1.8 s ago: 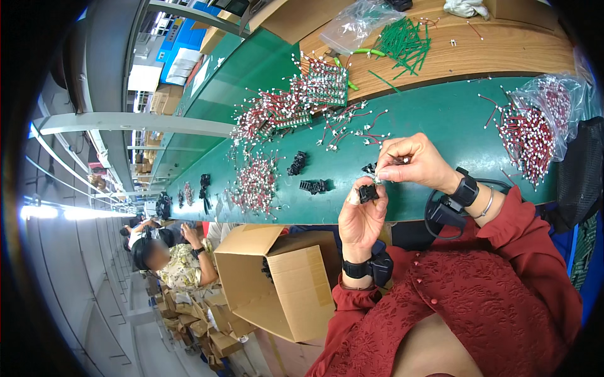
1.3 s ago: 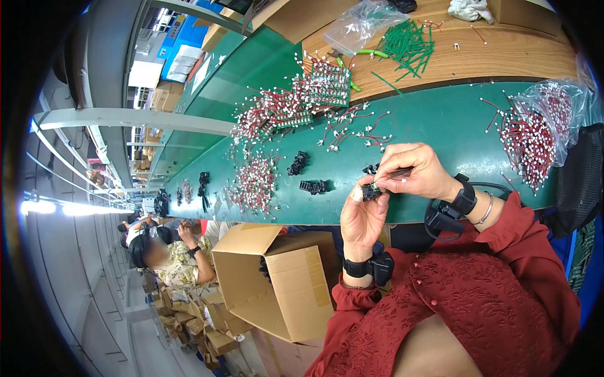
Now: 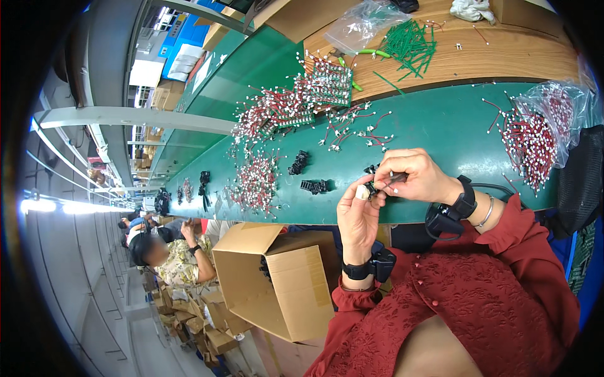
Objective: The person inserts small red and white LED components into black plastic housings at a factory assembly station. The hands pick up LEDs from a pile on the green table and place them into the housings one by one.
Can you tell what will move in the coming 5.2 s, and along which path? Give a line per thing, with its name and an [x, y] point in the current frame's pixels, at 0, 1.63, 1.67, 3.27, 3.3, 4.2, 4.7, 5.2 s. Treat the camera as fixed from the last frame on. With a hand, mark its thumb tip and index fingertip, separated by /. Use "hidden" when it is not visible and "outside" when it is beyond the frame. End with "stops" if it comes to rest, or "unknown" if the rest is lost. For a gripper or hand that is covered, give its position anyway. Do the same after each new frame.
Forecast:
metal tweezers: [396, 177] hidden hidden hidden hidden hidden hidden [403, 135]
black plastic housing: [370, 190] [367, 180] [367, 180] [372, 180] [372, 180] [369, 184] [365, 186] [371, 170]
left hand: [361, 191]/[367, 176] [361, 187]/[359, 175] [361, 187]/[360, 175] [365, 184]/[364, 175] [366, 184]/[365, 175] [363, 187]/[363, 178] [363, 189]/[360, 181] [362, 178]/[359, 169]
right hand: [385, 187]/[381, 179] [383, 177]/[378, 171] [384, 177]/[378, 171] [388, 179]/[381, 170] [388, 178]/[380, 170] [387, 184]/[375, 176] [384, 187]/[372, 180] [399, 142]/[393, 134]

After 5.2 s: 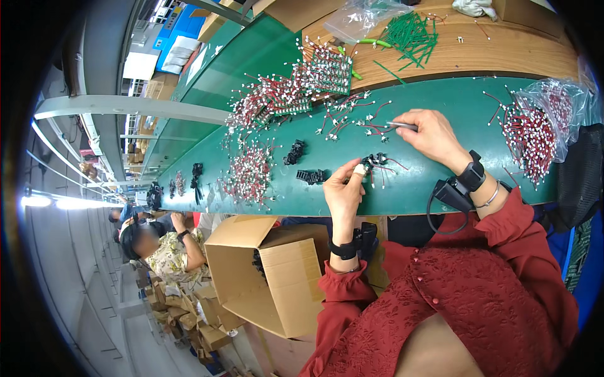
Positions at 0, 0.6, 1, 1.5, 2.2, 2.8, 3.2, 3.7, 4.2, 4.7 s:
metal tweezers: [403, 125] [390, 138] [400, 117] [396, 137] [398, 135] [399, 148] [398, 147] [397, 154] [395, 166] [398, 169]
black plastic housing: hidden [360, 167] [359, 167] [371, 173] [367, 183] [369, 179] [380, 184] [375, 178] [372, 184] [373, 187]
small LED board with red wire: hidden hidden [391, 132] [377, 155] [385, 152] [381, 163] [384, 161] [379, 167] [377, 175] [378, 179]
left hand: [360, 169]/[357, 160] [348, 171]/[340, 159] [362, 173]/[356, 159] [377, 172]/[374, 159] [370, 190]/[366, 161] [379, 186]/[368, 159] [378, 189]/[378, 166] [377, 190]/[360, 164] [377, 194]/[356, 168] [377, 198]/[357, 169]
right hand: [399, 132]/[392, 123] [394, 142]/[395, 135] [392, 130]/[384, 126] [384, 150]/[379, 149] [388, 146]/[386, 149] [386, 158]/[381, 158] [386, 154]/[381, 154] [385, 162]/[382, 161] [385, 178]/[381, 170] [390, 179]/[385, 174]

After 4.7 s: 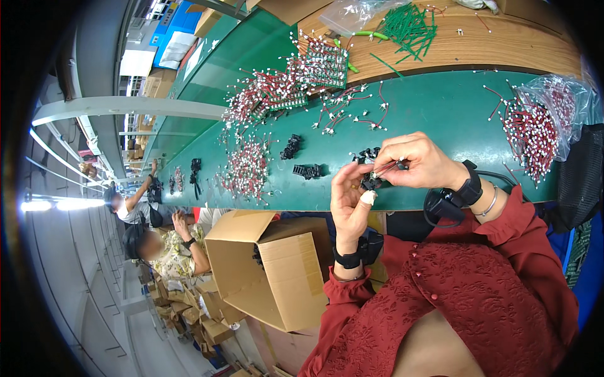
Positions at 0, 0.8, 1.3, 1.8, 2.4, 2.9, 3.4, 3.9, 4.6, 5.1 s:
black plastic housing: [370, 183] [368, 182] [368, 180] [366, 179] [364, 176] [363, 173] [368, 179] [366, 182] [375, 170] [373, 174]
left hand: [373, 193]/[353, 165] [371, 193]/[361, 174] [369, 191]/[361, 170] [370, 190]/[360, 171] [367, 187]/[358, 168] [360, 183]/[352, 161] [364, 191]/[359, 167] [369, 194]/[363, 171] [376, 182]/[372, 159] [376, 185]/[370, 165]

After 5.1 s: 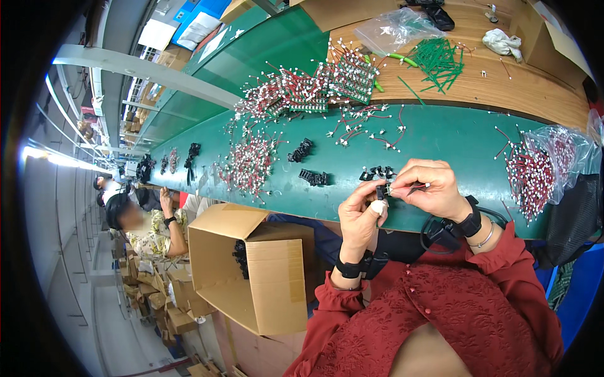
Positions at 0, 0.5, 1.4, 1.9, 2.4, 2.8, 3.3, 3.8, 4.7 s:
metal tweezers: [409, 187] [409, 188] [413, 183] [432, 156] [396, 168] [383, 180] [382, 179] [385, 179] [388, 182]
black plastic housing: [381, 191] [382, 193] [385, 187] [368, 189] [366, 194] [374, 193] [371, 197] stops
small LED board with red wire: [389, 188] [389, 190] [391, 187] [363, 202] [370, 204] [378, 204] [375, 207] [377, 209] [372, 206]
left hand: [382, 202]/[380, 182] [384, 203]/[382, 183] [388, 198]/[386, 178] [359, 195]/[364, 179] [362, 199]/[362, 188] [366, 196]/[366, 188] [367, 202]/[366, 192] stops
right hand: [400, 194]/[397, 187] [400, 195]/[397, 189] [397, 190]/[398, 188] [415, 157]/[412, 122] [399, 172]/[391, 158] [391, 194]/[379, 183] [392, 195]/[379, 187] [392, 198]/[380, 191] [388, 202]/[382, 192]

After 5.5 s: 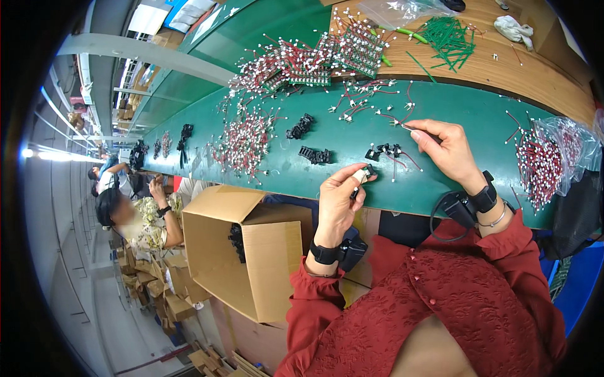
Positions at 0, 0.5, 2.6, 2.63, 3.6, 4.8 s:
metal tweezers: [417, 131] [418, 130] [438, 132] [439, 132] [434, 133] [435, 139]
black plastic housing: [368, 171] [364, 169] [383, 172] [385, 172] [388, 167] [383, 171]
left hand: [358, 173]/[363, 165] [358, 170]/[358, 165] [378, 157]/[387, 156] [379, 157]/[389, 155] [383, 158]/[381, 149] [392, 181]/[387, 151]
right hand: [414, 136]/[408, 126] [415, 134]/[408, 125] [419, 144]/[413, 144] [421, 142]/[414, 142] [410, 141]/[402, 132] [408, 151]/[403, 150]

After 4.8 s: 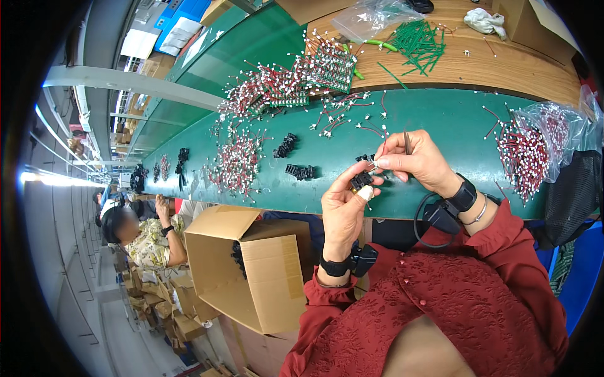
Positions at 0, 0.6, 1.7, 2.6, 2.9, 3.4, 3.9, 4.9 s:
metal tweezers: [408, 145] [406, 145] [407, 160] [405, 167] [405, 173] [404, 145] [404, 176] hidden
black plastic housing: [361, 181] [362, 181] [364, 179] [368, 180] [367, 184] [379, 159] [368, 173] [361, 177]
small LED board with red wire: [377, 164] [378, 166] [373, 174] [373, 176] [370, 177] [386, 161] [371, 173] [364, 183]
left hand: [370, 190]/[363, 161] [356, 189]/[358, 163] [365, 194]/[353, 169] [368, 195]/[356, 171] [373, 194]/[361, 173] [364, 176]/[363, 156] [360, 175]/[367, 165] [349, 183]/[350, 169]
right hand: [382, 160]/[378, 159] [382, 159]/[385, 161] [379, 174]/[380, 173] [377, 180]/[377, 175] [376, 181]/[379, 177] [386, 149]/[389, 157] [377, 174]/[379, 170] [376, 175]/[365, 157]

